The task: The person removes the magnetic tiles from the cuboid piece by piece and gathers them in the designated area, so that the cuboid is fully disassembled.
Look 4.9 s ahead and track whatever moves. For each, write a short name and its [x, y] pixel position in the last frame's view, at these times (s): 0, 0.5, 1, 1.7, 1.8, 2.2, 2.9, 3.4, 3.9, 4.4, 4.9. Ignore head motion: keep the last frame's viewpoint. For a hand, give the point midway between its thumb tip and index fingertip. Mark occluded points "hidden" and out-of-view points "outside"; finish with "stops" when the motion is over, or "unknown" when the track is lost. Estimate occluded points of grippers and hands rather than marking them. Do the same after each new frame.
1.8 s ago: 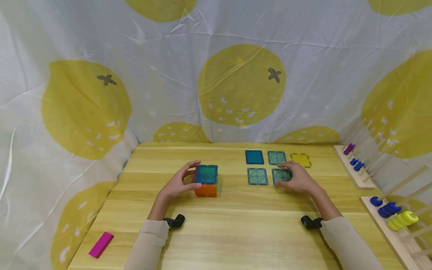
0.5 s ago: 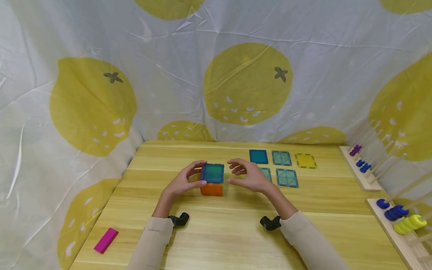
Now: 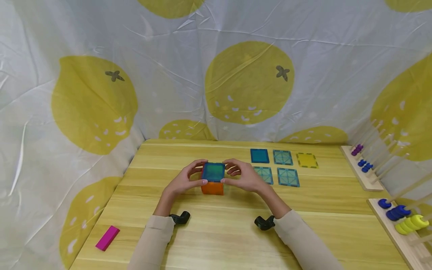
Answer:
blue square magnetic tile: [213, 172] [214, 172] [213, 172] [214, 172] [217, 170] [237, 168] [281, 172] [305, 178] [316, 179] stops
right hand: [217, 173] [214, 173] [213, 173] [214, 173] [216, 172] [236, 170] [281, 174] [305, 179] [315, 181] stops

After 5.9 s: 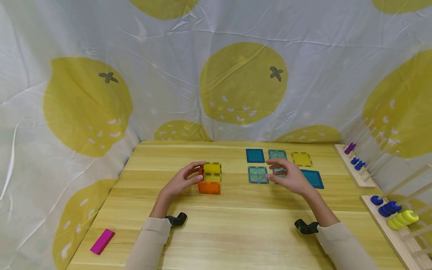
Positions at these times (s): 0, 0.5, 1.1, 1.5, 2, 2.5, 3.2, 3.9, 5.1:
orange square magnetic tile: [209, 188] [209, 188] [209, 188] [209, 188] [210, 187] [209, 188] [218, 185] [242, 184] [262, 196]
right hand: [264, 170] [231, 178] [212, 183] [208, 184] [204, 185] [199, 186] [215, 179] [241, 178] [262, 191]

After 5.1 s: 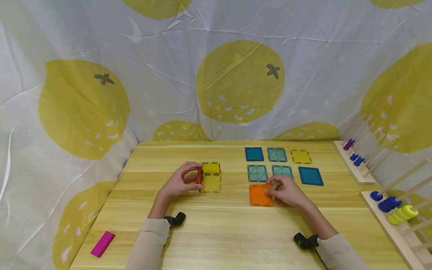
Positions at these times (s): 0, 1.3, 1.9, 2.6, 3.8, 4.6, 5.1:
yellow square magnetic tile: [211, 167] [211, 167] [211, 167] [211, 167] [212, 170] [239, 168] [263, 175]
right hand: [261, 190] [261, 181] [236, 167] [212, 167] [205, 165] [237, 160] [266, 169]

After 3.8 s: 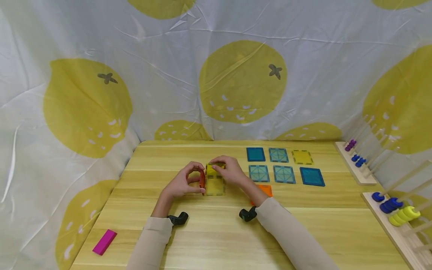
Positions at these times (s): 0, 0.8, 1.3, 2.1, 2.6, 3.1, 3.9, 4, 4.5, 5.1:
yellow square magnetic tile: [214, 170] [240, 168] [265, 175] [291, 190] [291, 196] stops
right hand: [206, 165] [239, 160] [268, 169] [292, 182] [291, 188] [290, 189] [291, 188] [290, 185] [266, 173] [229, 176]

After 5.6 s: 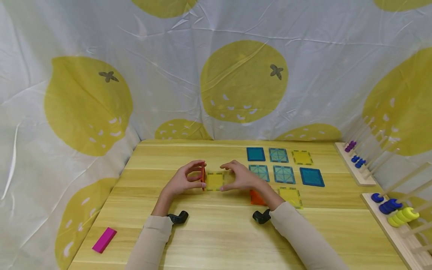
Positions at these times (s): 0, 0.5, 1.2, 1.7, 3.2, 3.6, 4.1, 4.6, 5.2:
yellow square magnetic tile: [215, 181] [215, 181] [215, 182] [216, 183] [279, 184] [304, 189] [317, 197] stops
right hand: [216, 178] [210, 179] [209, 183] [210, 185] [273, 186] [298, 191] [312, 198] stops

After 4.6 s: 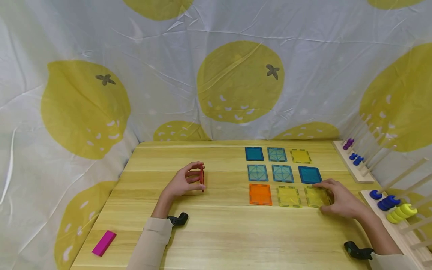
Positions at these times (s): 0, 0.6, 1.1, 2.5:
red square magnetic tile: [203, 178] [204, 176] [215, 179] [266, 225]
left hand: [199, 176] [201, 177] [215, 181] [266, 228]

